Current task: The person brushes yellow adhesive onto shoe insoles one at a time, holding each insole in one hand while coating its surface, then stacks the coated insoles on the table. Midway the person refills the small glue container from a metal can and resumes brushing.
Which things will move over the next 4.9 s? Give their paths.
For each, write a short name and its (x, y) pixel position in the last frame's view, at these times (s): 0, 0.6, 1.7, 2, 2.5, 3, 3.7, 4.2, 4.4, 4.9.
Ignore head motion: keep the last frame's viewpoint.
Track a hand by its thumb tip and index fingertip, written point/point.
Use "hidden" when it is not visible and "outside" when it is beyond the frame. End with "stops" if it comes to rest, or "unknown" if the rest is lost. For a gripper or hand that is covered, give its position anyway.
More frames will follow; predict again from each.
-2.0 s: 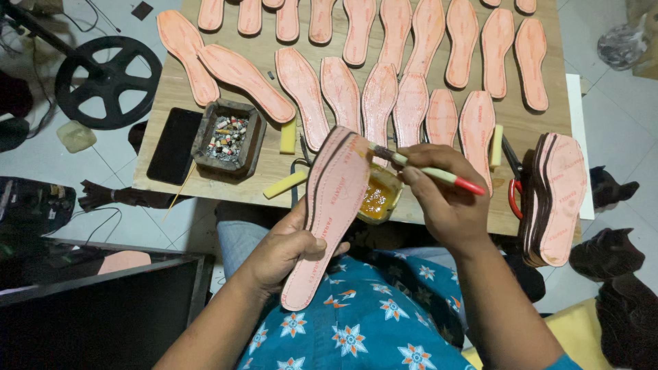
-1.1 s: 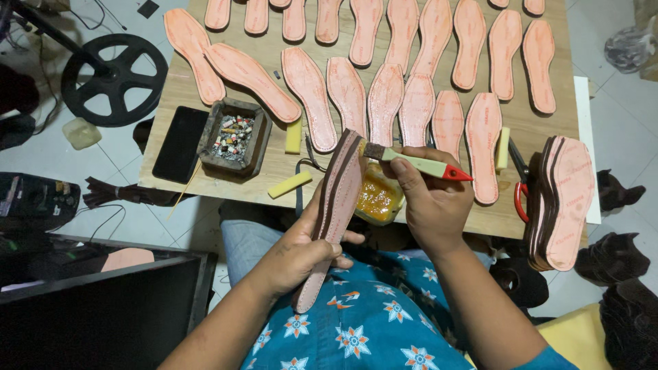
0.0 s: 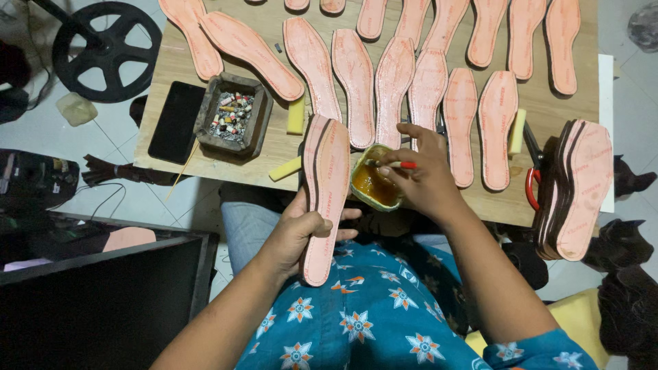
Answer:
pink shoe insole: (328, 200) (313, 189) (336, 161) (315, 154) (330, 171) (335, 181) (335, 167) (318, 154) (323, 157) (328, 186)
pink shoe insole: (311, 175) (291, 168) (309, 141) (286, 133) (308, 153) (313, 156) (315, 142) (290, 131) (296, 131) (310, 160)
red-tipped glue brush: (396, 164) (438, 156) (395, 204) (431, 187) (396, 178) (421, 184) (372, 232) (387, 235) (370, 232) (379, 185)
left hand: (325, 225)/(337, 179) (310, 213)/(317, 164) (323, 197)/(333, 141) (309, 185)/(307, 131) (325, 199)/(323, 150) (317, 212)/(320, 145) (317, 185)/(326, 138) (303, 179)/(311, 128) (307, 188)/(315, 138) (306, 213)/(327, 158)
right hand: (385, 170)/(386, 160) (428, 161)/(430, 154) (376, 216)/(375, 204) (410, 193)/(403, 181) (386, 186)/(391, 179) (409, 192)/(410, 178) (354, 244)/(353, 234) (366, 244)/(362, 232) (355, 242)/(353, 228) (363, 198)/(364, 182)

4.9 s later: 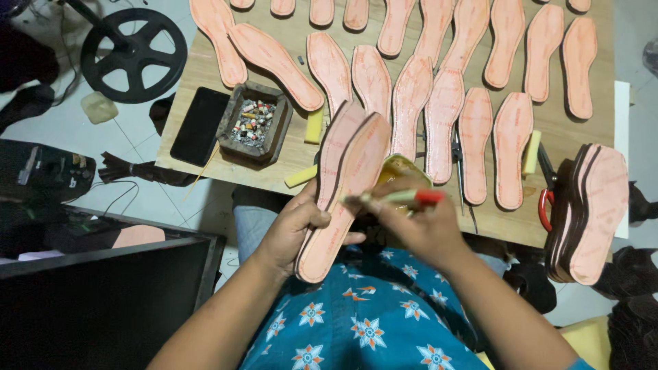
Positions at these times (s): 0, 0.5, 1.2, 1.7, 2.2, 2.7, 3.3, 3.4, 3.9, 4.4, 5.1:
pink shoe insole: (347, 195) (342, 209) (324, 183) (307, 134) outside outside hidden hidden hidden hidden hidden
pink shoe insole: (330, 170) (329, 178) (287, 169) (270, 159) (225, 200) (191, 193) (313, 185) (324, 190) (331, 164) (315, 184) (322, 211)
red-tipped glue brush: (396, 197) (404, 188) (431, 175) (378, 191) (381, 32) outside (462, 99) (471, 154) (467, 246) (435, 196) (432, 181)
small square glue container: (402, 175) (402, 175) (402, 175) (402, 175) (402, 175) (402, 175) (402, 175) (402, 175) (398, 194) (404, 197) (404, 197)
left hand: (324, 220)/(346, 168) (316, 228)/(348, 186) (298, 215)/(320, 178) (302, 170)/(308, 149) (228, 202)/(240, 177) (242, 175)/(243, 168) (327, 206)/(324, 191) (336, 209)/(339, 197) (354, 183)/(364, 167) (332, 201)/(340, 187) (317, 197)/(335, 179)
right hand: (380, 209)/(382, 194) (383, 199)/(382, 190) (433, 155)/(418, 154) (354, 206)/(346, 196) (360, 21)/(362, 25) outside (484, 75)/(456, 81) (497, 118)/(459, 132) (458, 202)/(439, 235) (439, 204)/(433, 191) (433, 188)/(432, 176)

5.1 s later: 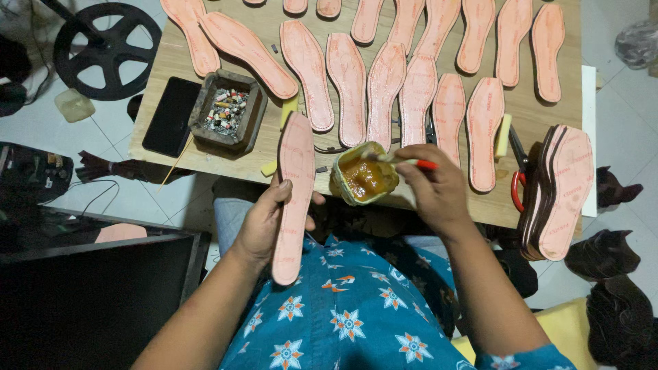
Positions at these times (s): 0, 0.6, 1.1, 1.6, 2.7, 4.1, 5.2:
pink shoe insole: (294, 195) (327, 212) (311, 214) (309, 212) (290, 210) (309, 171) (281, 173)
red-tipped glue brush: (401, 161) (423, 153) (415, 159) (394, 188) (376, 167) (346, 216) (370, 165)
left hand: (288, 180)/(307, 164) (327, 229)/(333, 158) (301, 217)/(326, 156) (301, 217)/(323, 154) (280, 195)/(298, 164) (285, 163)/(300, 121) (273, 183)/(279, 132)
right hand: (402, 168)/(402, 157) (424, 149)/(421, 144) (411, 157)/(411, 150) (380, 198)/(377, 184) (363, 174)/(371, 168) (338, 228)/(338, 217) (363, 172)/(369, 162)

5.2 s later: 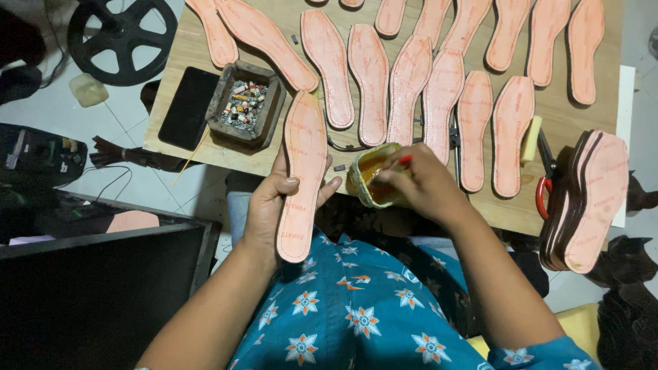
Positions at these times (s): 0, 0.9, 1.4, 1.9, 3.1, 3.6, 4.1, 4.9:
pink shoe insole: (302, 175) (331, 166) (319, 142) (327, 140) (332, 194) (321, 205) (323, 209) (317, 148)
red-tipped glue brush: (393, 168) (380, 219) (372, 238) (386, 241) (409, 154) (437, 133) (425, 137) (344, 263)
left hand: (294, 186)/(301, 131) (319, 189)/(331, 124) (309, 160)/(310, 98) (312, 157)/(314, 94) (311, 206)/(338, 144) (295, 219)/(338, 162) (299, 221)/(335, 157) (296, 150)/(302, 103)
right hand: (385, 175)/(392, 164) (375, 224)/(371, 215) (365, 248)/(359, 235) (378, 258)/(369, 250) (392, 162)/(389, 153) (427, 135)/(427, 130) (410, 139)/(412, 126) (328, 278)/(320, 264)

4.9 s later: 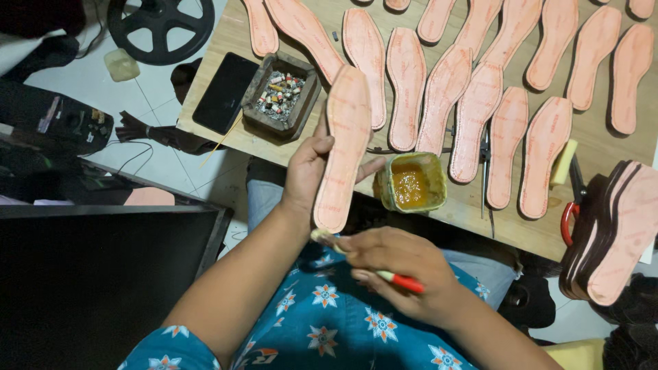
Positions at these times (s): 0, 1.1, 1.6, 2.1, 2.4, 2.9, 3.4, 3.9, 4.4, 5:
pink shoe insole: (343, 147) (389, 48) outside outside outside stops
red-tipped glue brush: (368, 263) (452, 207) (452, 208) (451, 208) (450, 208) (513, 226) (462, 199) stops
small round metal cap: hidden hidden hidden hidden hidden hidden hidden hidden (513, 328) (562, 366)
left hand: (333, 145)/(343, 99) (406, 18)/(409, 12) outside outside (423, 12)/outside (338, 196)/(342, 184) (351, 224)/(357, 207) (344, 211)/(349, 200) (358, 210)/(358, 207) (354, 204)/(357, 194)
right hand: (355, 275)/(351, 260) (445, 228)/(466, 203) unknown

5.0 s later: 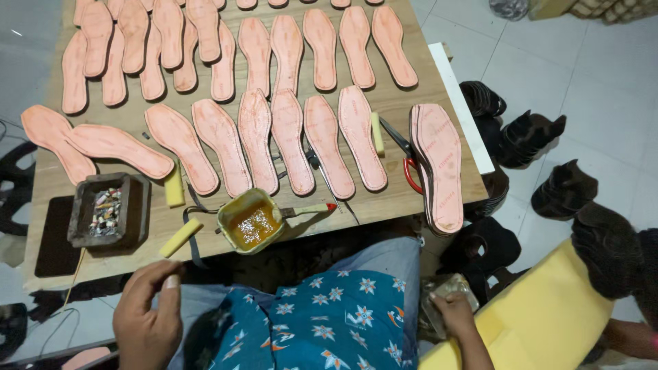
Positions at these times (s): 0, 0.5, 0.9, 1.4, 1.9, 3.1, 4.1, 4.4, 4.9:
rectangular metal can: (446, 304) (516, 333) (410, 345) (386, 350) (371, 329) (192, 270) (235, 258) (245, 262) (298, 277)
small round metal cap: (489, 298) (537, 312) (394, 331) (350, 312) (307, 305) (148, 252) (141, 213) (196, 212) (191, 212)
left hand: (174, 277)/(176, 267) outside/(342, 313) outside/(368, 294) (313, 368)/(346, 275) (290, 322)/(298, 308) (139, 263)/(145, 257) (143, 227)/(136, 218) (189, 222)/(187, 215) (181, 226)/(190, 214)
right hand: (423, 285)/(433, 302) (495, 349)/(522, 353) outside outside/(506, 296) outside/(478, 294) (285, 288)/(201, 159) (280, 284)/(305, 158) (296, 289)/(308, 168) (326, 310)/(371, 193)

